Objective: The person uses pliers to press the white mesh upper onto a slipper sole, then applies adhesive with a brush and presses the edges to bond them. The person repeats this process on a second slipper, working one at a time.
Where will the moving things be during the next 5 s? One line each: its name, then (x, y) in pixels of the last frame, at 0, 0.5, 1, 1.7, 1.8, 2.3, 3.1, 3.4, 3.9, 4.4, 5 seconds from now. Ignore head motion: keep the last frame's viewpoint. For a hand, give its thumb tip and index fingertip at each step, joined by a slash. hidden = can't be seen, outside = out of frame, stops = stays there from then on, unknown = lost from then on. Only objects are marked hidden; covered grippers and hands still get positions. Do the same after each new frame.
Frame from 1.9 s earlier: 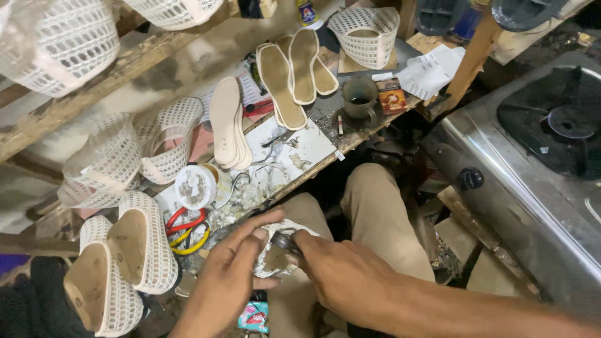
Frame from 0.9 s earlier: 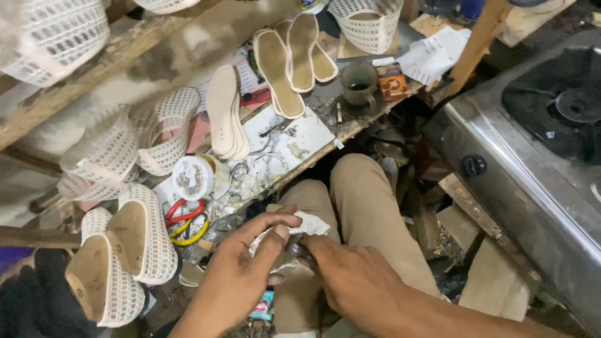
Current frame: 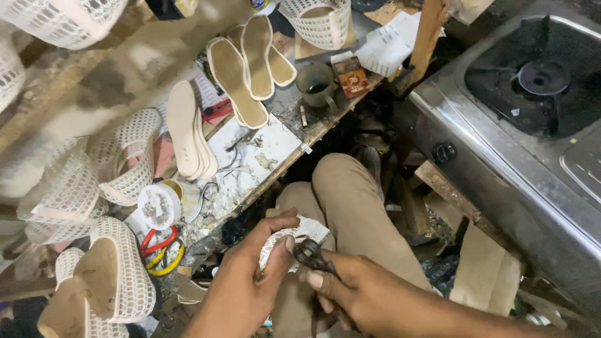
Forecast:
white mesh slipper on a wooden last: (289, 244) (299, 244) (299, 240) (302, 239) (303, 241) (271, 242) (284, 239) (280, 254) (279, 265) (277, 275) (278, 267)
dark metal pincer pliers: (315, 260) (320, 261) (318, 276) (309, 279) (312, 282) (284, 292) (300, 291) (310, 304) (305, 331) (313, 337) outside
left hand: (286, 247)/(291, 225) (296, 264)/(302, 236) (289, 264)/(300, 245) (292, 263)/(302, 250) (293, 270)/(302, 254) (264, 286)/(264, 273) (278, 292)/(276, 276) (285, 311)/(271, 287) (272, 332)/(264, 302) outside/(264, 316) (281, 332)/(265, 304)
right hand: (310, 278)/(310, 284) (319, 275)/(340, 290) (313, 296)/(319, 302) (314, 294)/(314, 279) (317, 299)/(315, 289) (299, 311)/(298, 296) (308, 307)/(311, 297) (311, 328)/(325, 321) outside outside outside

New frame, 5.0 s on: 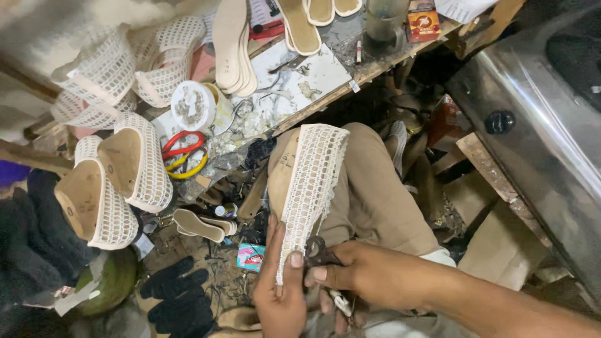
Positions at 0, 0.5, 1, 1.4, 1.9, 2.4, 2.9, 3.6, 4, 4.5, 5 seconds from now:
white mesh slipper on a wooden last: (304, 192) (305, 191) (311, 179) (310, 184) (353, 157) (358, 165) (349, 170) (351, 173) (347, 172) (348, 171) (347, 175)
dark metal pincer pliers: (326, 269) (312, 274) (315, 81) (286, 64) (302, 68) stops
cobbler's hammer with black handle: hidden hidden (364, 251) (362, 248) (360, 245) (358, 242) (414, 129) (368, 109) (396, 119) (379, 104) (391, 139)
left hand: (295, 254)/(282, 225) (285, 235)/(275, 209) (296, 226)/(296, 207) (302, 232)/(286, 203) (355, 125)/(353, 105) (370, 130)/(364, 116) (356, 142)/(345, 115) (349, 124)/(340, 117) (344, 121)/(347, 118) (350, 127)/(343, 111) (354, 149)/(342, 121)
right hand: (316, 274)/(323, 294) (299, 279)/(295, 298) (309, 94)/(318, 74) (292, 81)/(283, 52) (387, 217)/(385, 223) (377, 226)/(377, 223) (416, 142)/(399, 141) (368, 147)/(365, 130) (394, 133)/(385, 137) (375, 133)/(371, 122) (389, 154)/(384, 146)

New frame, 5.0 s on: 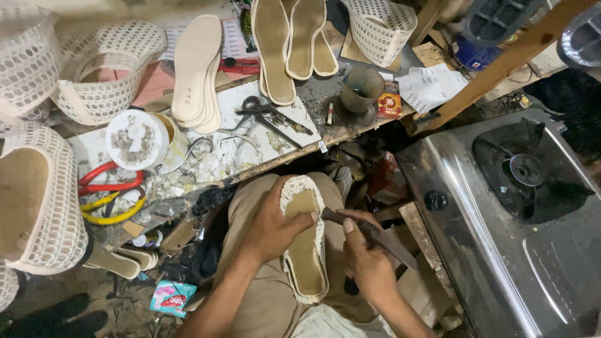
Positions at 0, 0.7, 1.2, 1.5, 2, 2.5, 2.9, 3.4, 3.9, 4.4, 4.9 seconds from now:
white mesh slipper on a wooden last: (304, 240) (303, 241) (306, 244) (304, 245) (305, 246) (304, 245) (304, 248) (304, 248) (303, 251) (289, 251) (239, 234)
cobbler's hammer with black handle: (366, 237) (381, 226) (407, 240) (360, 233) (366, 237) (388, 233) (384, 229) (380, 233) (395, 248) (376, 257) (307, 281)
left hand: (315, 214)/(305, 182) (301, 192)/(302, 181) (297, 189)/(297, 187) (296, 190)/(295, 188) (296, 191)/(295, 192) (296, 196)/(295, 194) (296, 201)/(296, 194) (297, 208)/(297, 197) (285, 213)/(297, 210) (248, 197)/(297, 201) (193, 208)/(250, 198)
right hand: (347, 224)/(342, 213) (365, 221)/(365, 235) (399, 243)/(370, 260) (348, 237)/(346, 248) (359, 228)/(353, 247) (379, 229)/(360, 238) (375, 223)/(359, 234) (360, 224)/(357, 227) (362, 241)/(359, 250) (364, 252)/(349, 254) (283, 279)/(296, 268)

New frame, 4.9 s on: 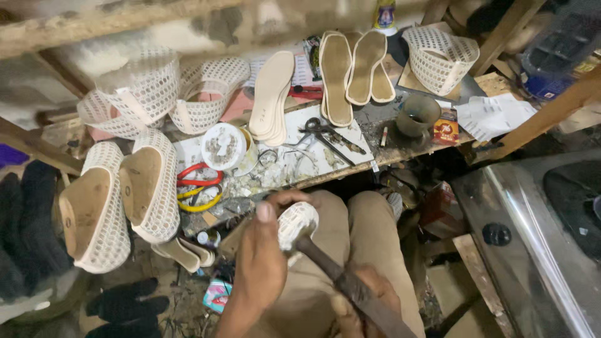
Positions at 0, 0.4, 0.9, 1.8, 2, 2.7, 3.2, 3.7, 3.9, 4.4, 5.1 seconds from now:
white mesh slipper on a wooden last: (297, 230) (314, 237) (297, 248) (326, 225) (328, 216) (327, 274) (322, 274) (319, 277) (318, 277) (313, 276) (312, 277)
cobbler's hammer with black handle: (352, 286) (299, 316) (299, 316) hidden hidden hidden hidden hidden hidden hidden hidden
left hand: (265, 202)/(308, 202) (301, 214)/(322, 213) (273, 218)/(306, 225) (304, 199)/(339, 203) (308, 191)/(338, 196) (399, 325)/(375, 271) (397, 326)/(367, 275) outside/(355, 281) outside/(355, 280) outside/(342, 275) (364, 333)/(342, 285)
right hand: (329, 285)/(342, 277) (342, 302)/(341, 288) (322, 249)/(327, 228) (346, 228)/(355, 210) (353, 217)/(355, 202) (395, 315)/(385, 309) (382, 316)/(377, 307) (369, 315)/(361, 305) (371, 320)/(367, 308) (360, 319)/(358, 303) (359, 323)/(356, 322)

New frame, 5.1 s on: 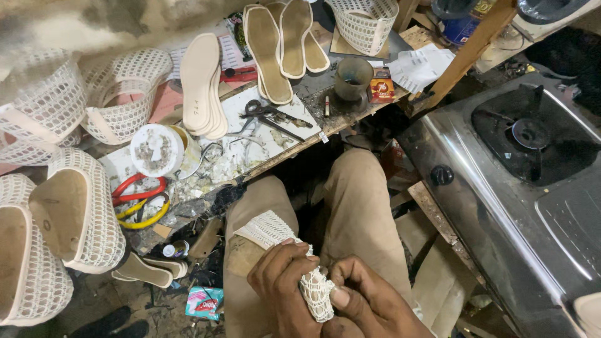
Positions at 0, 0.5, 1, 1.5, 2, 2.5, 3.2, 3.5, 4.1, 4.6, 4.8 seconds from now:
white mesh slipper on a wooden last: (280, 258) (283, 250) (246, 212) (292, 222) (289, 217) (286, 220) (288, 219) (338, 200) (336, 205) (288, 218) (244, 223)
left hand: (338, 296)/(310, 257) (344, 297)/(320, 248) (228, 186)/(227, 171) (225, 155)/(254, 152) (227, 162)/(265, 156) (214, 182)/(236, 170) (205, 169)/(255, 160) (259, 168)/(261, 140) (291, 180)/(287, 156) (222, 166)/(274, 159) (158, 175)/(216, 155)
right hand: (334, 288)/(333, 288) (330, 280)/(324, 276) (322, 222)/(324, 233) (335, 229)/(332, 213) (313, 257)/(317, 217) (306, 251)/(308, 217) (314, 252)/(318, 210) (334, 243)/(335, 204) (329, 243)/(325, 213) (303, 228)/(297, 206) (281, 212)/(273, 193)

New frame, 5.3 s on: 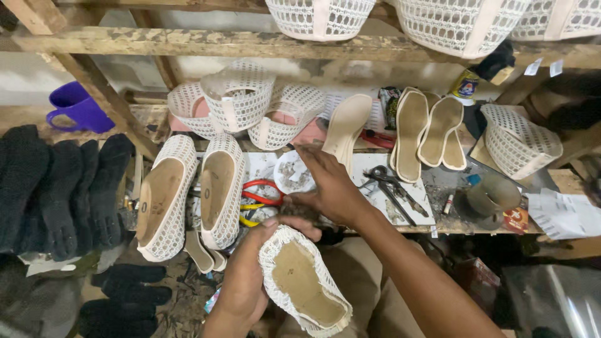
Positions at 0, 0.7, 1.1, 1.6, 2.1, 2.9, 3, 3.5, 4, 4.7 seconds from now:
white mesh slipper on a wooden last: (303, 280) (304, 274) (305, 271) (308, 268) (315, 261) (336, 269) (340, 271) (392, 317) outside outside
round white glue tub lid: (294, 173) (273, 179) stops
left hand: (268, 224)/(304, 230) (293, 236)/(306, 220) (286, 226)/(300, 216) (257, 213)/(294, 216) (267, 201)/(307, 211) (293, 213)/(339, 220) (301, 218)/(346, 222) outside/(410, 277) outside outside/(429, 327)
right hand: (292, 200)/(297, 147) (308, 152)/(312, 130) (299, 190)/(300, 174) (298, 184)/(304, 175) (352, 240)/(337, 217) (365, 276)/(352, 245) (372, 274)/(358, 245) outside/(443, 299) outside outside

